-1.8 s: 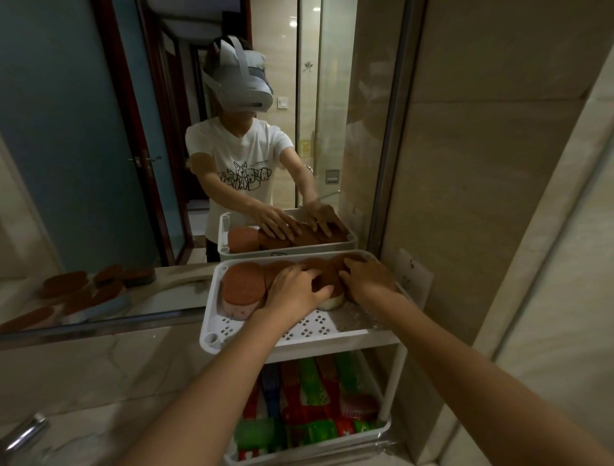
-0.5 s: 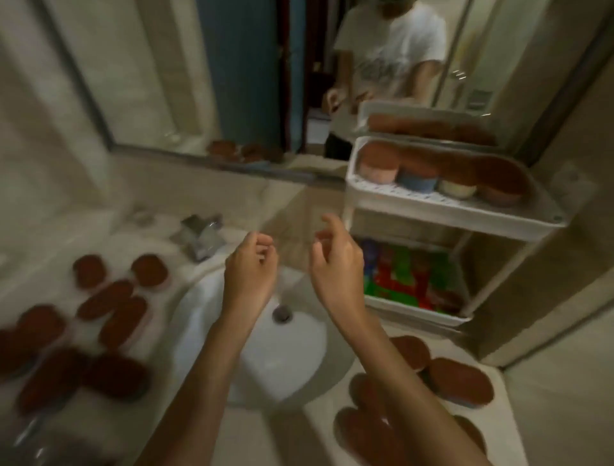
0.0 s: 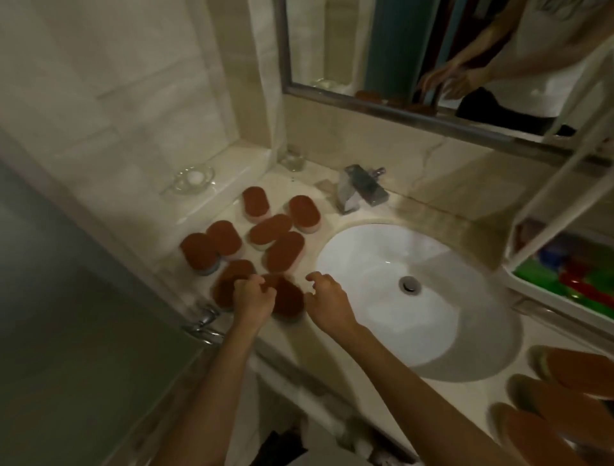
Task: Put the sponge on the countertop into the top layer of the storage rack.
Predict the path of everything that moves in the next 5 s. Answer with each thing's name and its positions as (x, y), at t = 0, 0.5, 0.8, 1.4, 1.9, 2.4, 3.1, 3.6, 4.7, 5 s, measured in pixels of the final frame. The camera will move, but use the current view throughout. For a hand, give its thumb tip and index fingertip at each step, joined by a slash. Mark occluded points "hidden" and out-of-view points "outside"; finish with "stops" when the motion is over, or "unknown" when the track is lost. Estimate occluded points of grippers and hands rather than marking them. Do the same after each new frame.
blue oval sponge with brown top: (232, 281) (239, 277) (250, 241) (564, 135) outside outside outside stops
dark gray oval sponge with brown top: (286, 296) (273, 296) (295, 251) outside outside outside outside stops
pink oval sponge with brown top: (532, 437) (532, 437) (532, 437) (532, 437) (532, 437) (532, 437) (532, 437) (532, 437) (517, 340) (611, 249)
blue oval sponge with brown top: (561, 405) (561, 405) (561, 405) (561, 405) (561, 405) (561, 405) (561, 405) (561, 405) (588, 341) outside
left hand: (269, 290)/(263, 285) (246, 294)/(233, 265) (251, 268)/(238, 239) (528, 168)/(546, 111) outside outside outside (553, 390)/(559, 386) (506, 342)/(517, 316) (589, 250)/outside
right hand: (306, 290)/(306, 275) (267, 310)/(280, 278) (284, 265)/(308, 247) outside outside outside outside (605, 445)/(597, 400) (601, 356)/outside outside

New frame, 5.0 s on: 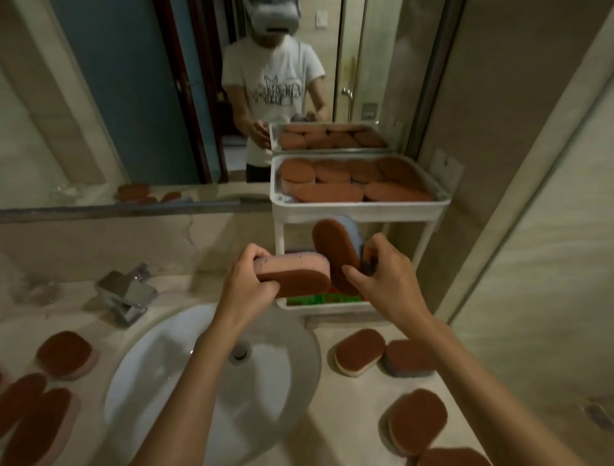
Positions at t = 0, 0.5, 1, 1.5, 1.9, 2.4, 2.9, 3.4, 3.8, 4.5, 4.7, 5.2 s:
pink oval sponge with brown top: (294, 274) (306, 139) (300, 158) (298, 160) stops
blue oval sponge with brown top: (339, 250) (362, 140) (336, 159) stops
yellow oval sponge with brown top: (359, 352) (359, 352) (359, 352) (359, 352) (359, 352) (359, 352) (359, 352) (359, 352) (360, 352) (347, 364) (345, 339) (364, 215)
gray-blue oval sponge with brown top: (409, 357) (409, 357) (409, 357) (409, 357) (409, 357) (409, 357) (409, 357) (409, 357) (414, 363) (384, 370) (389, 345) (415, 222)
left hand: (274, 285)/(274, 266) (303, 153)/(281, 138) (300, 151)/(294, 162) (290, 155)/(289, 163) (292, 156)/(288, 161) (297, 153)/(286, 142) (305, 188)/(302, 173) (354, 340)/(352, 328) (353, 362)/(349, 354) (346, 381)/(324, 357) (343, 357)/(329, 338) (371, 233)/(346, 207)
right hand: (343, 264)/(368, 260) (368, 136)/(384, 138) (349, 147)/(350, 149) (346, 150)/(347, 153) (347, 150)/(341, 159) (336, 151)/(342, 141) (347, 197)/(346, 188) (396, 349)/(400, 329) (397, 356)/(402, 352) (384, 359)/(404, 340) (392, 337)/(399, 323) (427, 212)/(437, 188)

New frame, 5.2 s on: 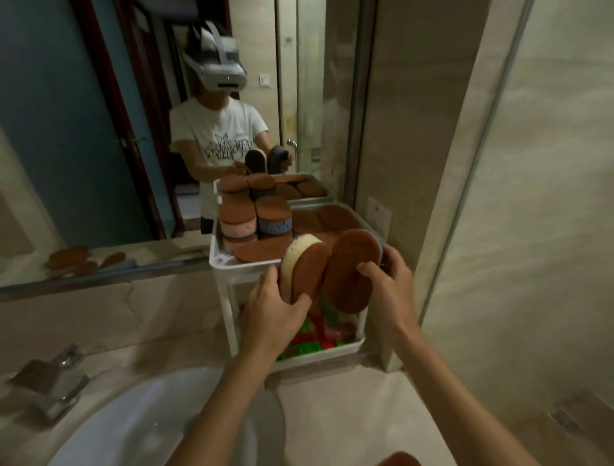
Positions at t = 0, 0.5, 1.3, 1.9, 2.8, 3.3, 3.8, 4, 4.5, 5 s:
yellow oval sponge with brown top: (304, 268) (275, 194) (268, 193) (303, 179) (334, 213) (338, 206) stops
gray-blue oval sponge with brown top: (352, 270) (332, 205) (304, 210) stops
pink oval sponge with brown top: (398, 460) (398, 460) (398, 460) (398, 460) (398, 460) (398, 460) (398, 460) (398, 460) outside (337, 459)
left hand: (310, 288)/(286, 262) (267, 188)/(267, 204) (256, 188)/(256, 191) (289, 172)/(278, 174) (306, 208)/(305, 199) (302, 200)/(298, 183) (299, 343)/(304, 341) (322, 410)/(325, 405) outside/(367, 463) outside/(320, 436)
right hand: (359, 262)/(365, 238) (339, 191)/(346, 198) (294, 200)/(296, 192) (313, 175)/(317, 175) (346, 207)/(332, 199) (340, 206)/(329, 194) (341, 354)/(327, 336) (375, 442)/(366, 419) outside outside/(391, 455)

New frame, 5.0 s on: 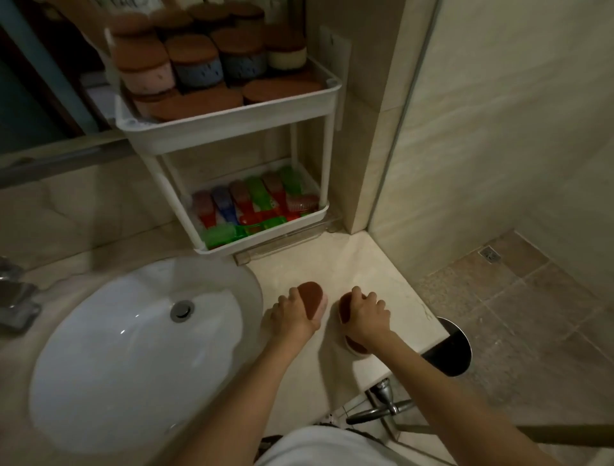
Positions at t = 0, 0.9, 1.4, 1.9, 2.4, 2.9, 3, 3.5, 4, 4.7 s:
pink oval sponge with brown top: (309, 302) (182, 25) (200, 60) (199, 74) (192, 81) stops
yellow oval sponge with brown top: (354, 322) (257, 14) (261, 53) (265, 67) (273, 67) (276, 71) stops
left hand: (324, 308)/(293, 291) (190, 74)/outside (201, 89)/(172, 21) (204, 97)/(182, 31) (180, 100)/(156, 52) (173, 94)/(143, 46) (159, 83)/(129, 37) outside outside outside
right hand: (342, 318)/(355, 292) (268, 66)/(262, 7) (273, 82)/(246, 34) (267, 84)/(242, 48) (265, 94)/(219, 47) (255, 99)/(229, 36) (245, 103)/(216, 51) (71, 306)/(44, 297) outside outside

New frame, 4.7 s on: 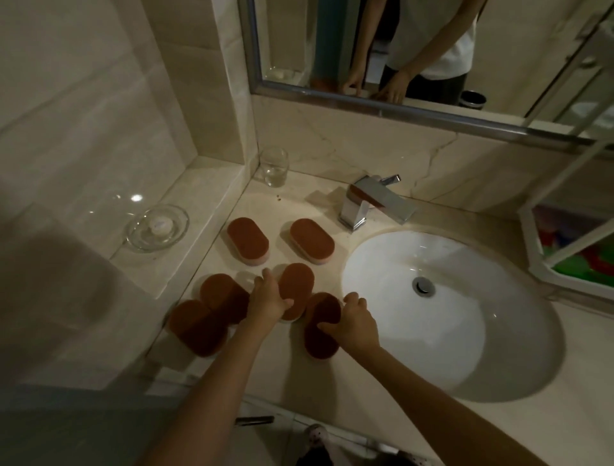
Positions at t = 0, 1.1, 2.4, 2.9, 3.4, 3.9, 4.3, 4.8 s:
yellow oval sponge with brown top: (295, 290) outside outside outside outside outside outside outside
pink oval sponge with brown top: (322, 325) outside outside outside outside outside hidden hidden
left hand: (291, 300)/(271, 278) outside outside outside outside outside outside (356, 278)/(377, 273)
right hand: (320, 323)/(341, 306) outside outside outside outside outside outside (399, 263)/(399, 262)

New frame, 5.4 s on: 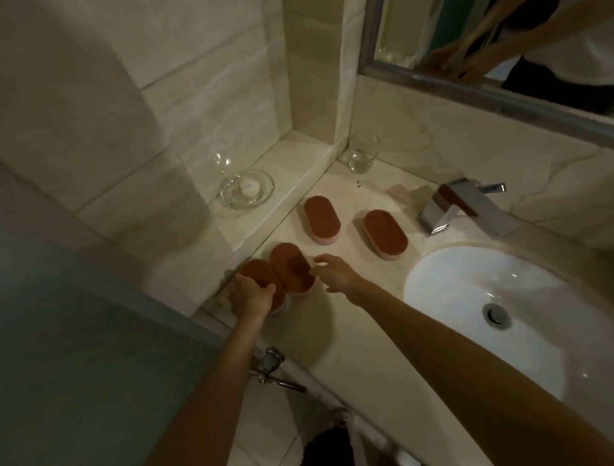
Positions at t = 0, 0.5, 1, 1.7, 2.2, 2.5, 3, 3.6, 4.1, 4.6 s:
blue oval sponge with brown top: (262, 285) (290, 294) (594, 233) hidden hidden hidden hidden hidden hidden hidden
pink oval sponge with brown top: (292, 268) (321, 280) outside hidden outside outside hidden hidden hidden hidden
left hand: (274, 285)/(234, 274) (295, 295)/(276, 288) (534, 212)/(503, 194) unknown
right hand: (310, 269)/(313, 257) (329, 288)/(338, 279) outside unknown

